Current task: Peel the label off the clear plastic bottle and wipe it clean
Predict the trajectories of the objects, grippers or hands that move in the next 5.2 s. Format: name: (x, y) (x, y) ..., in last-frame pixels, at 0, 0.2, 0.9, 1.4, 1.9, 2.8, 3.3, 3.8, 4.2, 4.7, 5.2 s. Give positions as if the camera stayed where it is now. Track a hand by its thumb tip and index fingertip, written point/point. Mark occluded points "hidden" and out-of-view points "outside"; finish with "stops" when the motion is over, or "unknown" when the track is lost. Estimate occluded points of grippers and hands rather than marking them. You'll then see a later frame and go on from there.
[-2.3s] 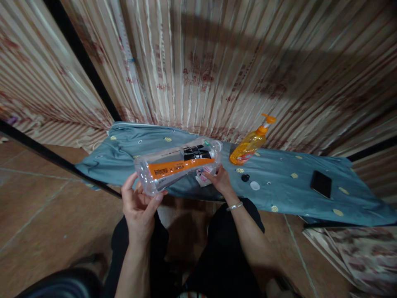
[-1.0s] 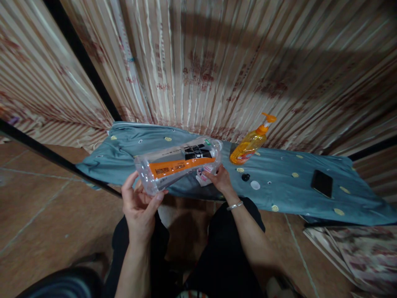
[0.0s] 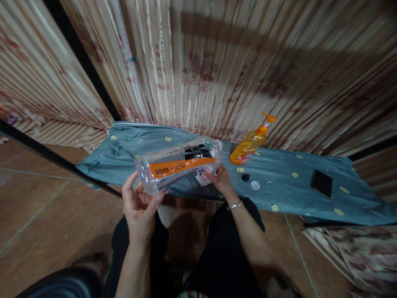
left hand: (164, 191)/(140, 171) (164, 191)/(140, 171) (163, 191)/(140, 171) (164, 191)/(141, 172) (163, 190)/(140, 171) (160, 195)/(136, 175) (160, 197)/(135, 178) (162, 197)/(137, 176) stops

